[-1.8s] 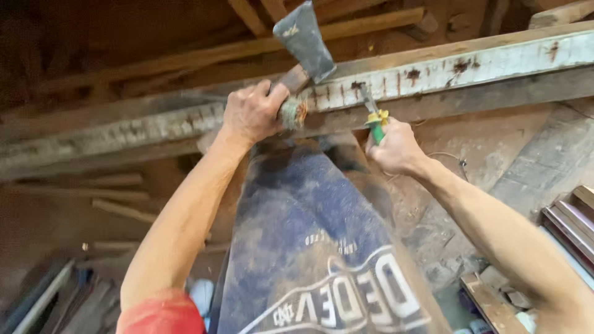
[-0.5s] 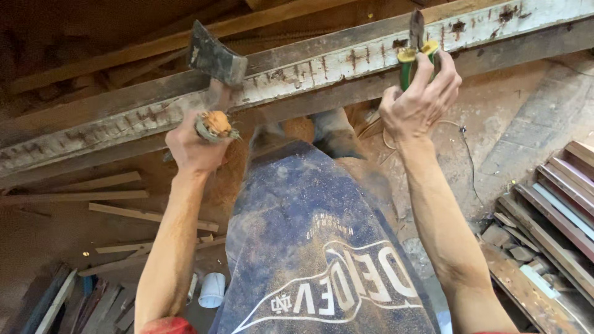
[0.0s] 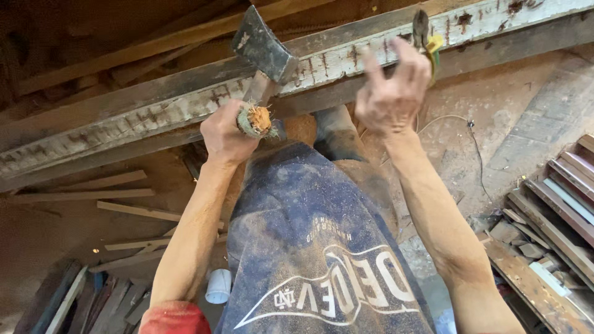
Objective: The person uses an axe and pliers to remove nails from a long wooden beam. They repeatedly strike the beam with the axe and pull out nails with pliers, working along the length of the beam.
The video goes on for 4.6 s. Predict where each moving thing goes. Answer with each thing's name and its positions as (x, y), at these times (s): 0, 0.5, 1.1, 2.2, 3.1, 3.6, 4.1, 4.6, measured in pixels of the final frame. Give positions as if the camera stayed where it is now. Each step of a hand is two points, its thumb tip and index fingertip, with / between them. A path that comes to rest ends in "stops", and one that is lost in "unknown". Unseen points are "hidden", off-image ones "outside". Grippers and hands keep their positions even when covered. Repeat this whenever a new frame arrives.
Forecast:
axe with wooden handle: (264, 72) (260, 70) (263, 80) (468, 106) (332, 66) (335, 59) (338, 33) (318, 23)
green and yellow pliers: (427, 45) (405, 50) (353, 93) hidden (208, 196) stops
chisel with frayed wrapped handle: (243, 125) (245, 127) (248, 134) (349, 134) (221, 69) (228, 89) (237, 60) (224, 58)
left hand: (263, 115)/(249, 111) (264, 114)/(250, 109) (269, 126)/(254, 123) (377, 137)/(371, 121) (249, 55)/(206, 57) (246, 63)/(215, 66) (239, 32)/(220, 40) (237, 28)/(213, 41)
right hand: (385, 77)/(375, 44) (386, 80)/(398, 37) (358, 89)/(332, 91) (456, 101)/(454, 83) (315, 96)/(328, 53) (312, 83)/(330, 54) (292, 65)/(302, 44) (317, 65)/(341, 37)

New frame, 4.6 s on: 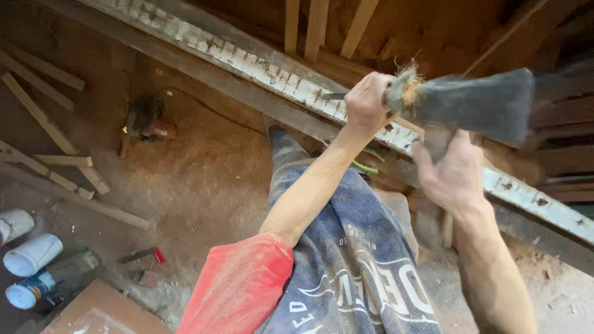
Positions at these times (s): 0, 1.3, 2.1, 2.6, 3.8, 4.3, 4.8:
axe with wooden handle: (450, 130) (491, 161) (461, 77) (309, 49) (285, 58) (392, 80) (428, 128)
chisel with frayed wrapped handle: (381, 95) (386, 126) (292, 60) (295, 67) (297, 80) (301, 71) (331, 132)
left hand: (405, 91)/(390, 83) (405, 127)/(404, 123) (315, 32)/(313, 64) (313, 43)/(305, 42) (311, 55)/(303, 56) (312, 46)/(316, 55) (338, 136)/(351, 100)
right hand: (431, 146)/(450, 145) (467, 160)/(483, 159) (401, 34)/(405, 20) (302, 58)/(315, 39) (294, 74)/(305, 72) (361, 94)/(368, 76) (406, 141)/(412, 134)

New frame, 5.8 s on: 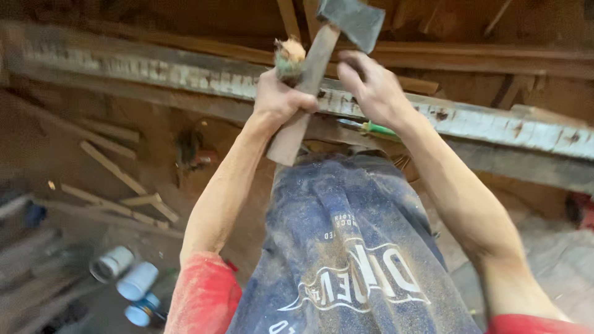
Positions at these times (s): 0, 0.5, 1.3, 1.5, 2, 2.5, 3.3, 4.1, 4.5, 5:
axe with wooden handle: (320, 60) (334, 67) (326, 72) (329, 72) (330, 72) (328, 71) (321, 70) (327, 70) stops
green and yellow pliers: (369, 128) (395, 133) (348, 119) (353, 121) (367, 122) (362, 123) (357, 121) (359, 124) (361, 132) (359, 119)
chisel with frayed wrapped handle: (288, 72) (285, 93) (286, 96) (283, 94) (283, 91) (283, 90) (276, 91) (280, 89) (272, 91) (272, 90)
left hand: (316, 102)/(309, 77) (298, 105)/(306, 78) (291, 101)/(301, 75) (292, 100)/(302, 76) (286, 96)/(301, 75) (280, 95)/(297, 75) (280, 96)/(293, 77) (283, 93)/(295, 73) (282, 95)/(289, 76) (282, 94)/(288, 77)
right hand: (345, 76)/(351, 57) (398, 136)/(409, 131) (326, 133)/(373, 121) (338, 132)/(374, 116) (364, 145)/(371, 130) (353, 141)/(364, 142) (350, 140)/(362, 134) (354, 147)/(361, 142) (351, 151)/(348, 142) (344, 148)/(362, 140)

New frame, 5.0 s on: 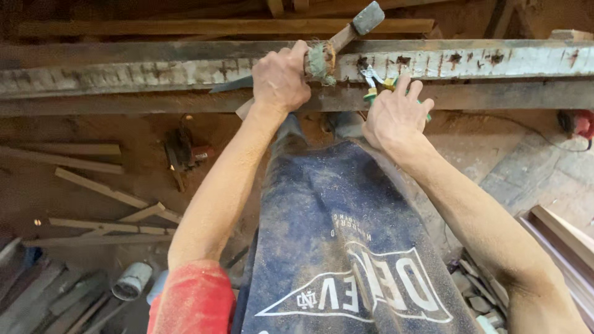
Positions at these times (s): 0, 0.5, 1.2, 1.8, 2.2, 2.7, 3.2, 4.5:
axe with wooden handle: (344, 37) (333, 36) (327, 34) (344, 28) (336, 29) (419, 15) (443, 21) outside
green and yellow pliers: (381, 85) (369, 88) (370, 86) (435, 58) (433, 68) (407, 53) stops
chisel with frayed wrapped handle: (283, 72) (281, 74) (268, 72) (292, 76) (288, 71) (340, 82) (307, 68) (384, 13)
left hand: (295, 75)/(299, 54) (287, 77)/(292, 53) (279, 74)/(281, 52) (301, 77)/(302, 53) (310, 82)/(302, 52) (370, 84)/(361, 45) (354, 54)/(317, 26) outside
right hand: (373, 123)/(392, 111) (356, 119)/(378, 110) (367, 105)/(365, 97) (453, 86)/(452, 67) (458, 96)/(465, 76) (416, 63)/(383, 45) (409, 42)/(413, 32) outside

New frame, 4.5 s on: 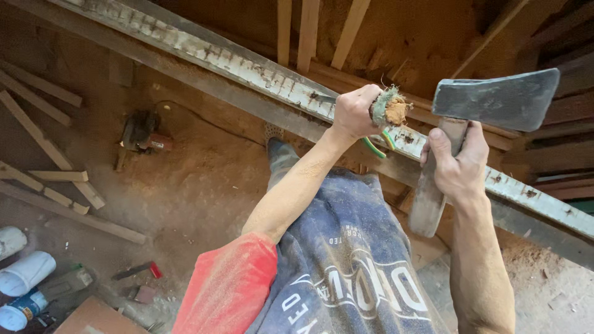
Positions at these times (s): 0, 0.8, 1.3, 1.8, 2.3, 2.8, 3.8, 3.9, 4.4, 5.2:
axe with wooden handle: (455, 135) (504, 141) (467, 103) (467, 141) (455, 157) (419, 109) (300, 75) (300, 71) (293, 72) (361, 89)
chisel with frayed wrapped handle: (367, 105) (367, 80) (369, 73) (387, 110) (328, 91) (281, 83) (288, 79) (287, 77) (282, 84) (283, 72)
left hand: (392, 104)/(380, 100) (395, 76)/(375, 69) (390, 74)/(376, 67) (414, 107)/(402, 107) (356, 90)/(335, 75) (304, 57)/(300, 75) (297, 47)/(292, 44) (301, 50)/(289, 43) (294, 54)/(281, 44) (299, 52)/(294, 48)
right hand: (436, 129)/(446, 121) (479, 91)/(486, 88) (410, 116)/(433, 118) (440, 130)/(451, 129) (431, 151)/(436, 143) (374, 92)/(381, 73) (279, 70)/(287, 42) (278, 80)/(293, 46) (272, 81)/(291, 64) (340, 130)/(356, 103)

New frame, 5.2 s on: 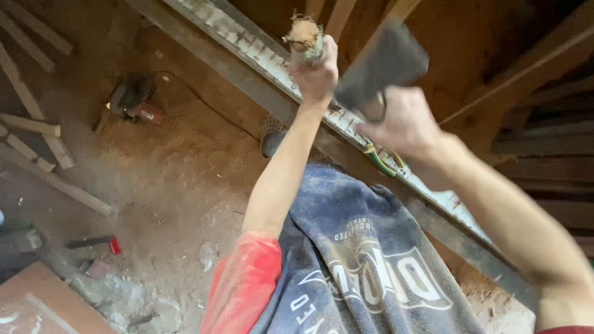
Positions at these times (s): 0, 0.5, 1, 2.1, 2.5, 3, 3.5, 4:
axe with wooden handle: (385, 93) (363, 177) (414, 165) (390, 49) (365, 61) (414, 181) (418, 174) (424, 179)
chisel with frayed wrapped handle: (311, 58) (296, 45) (306, 59) (314, 57) (307, 57) (333, 54) (320, 125) (318, 95)
left hand: (332, 42)/(328, 37) (316, 34)/(316, 33) (324, 44)/(325, 47) (330, 40)/(328, 38) (309, 36)/(307, 45) (358, 62)/(352, 52) (330, 126)/(341, 110) (326, 97)/(325, 84)
right hand: (356, 127)/(376, 105) (347, 176)/(356, 163) (381, 165)/(392, 166) (345, 25)/(358, 30) (341, 65)/(360, 53) (392, 183)/(403, 172) (400, 179)/(411, 162) (400, 181)/(406, 164)

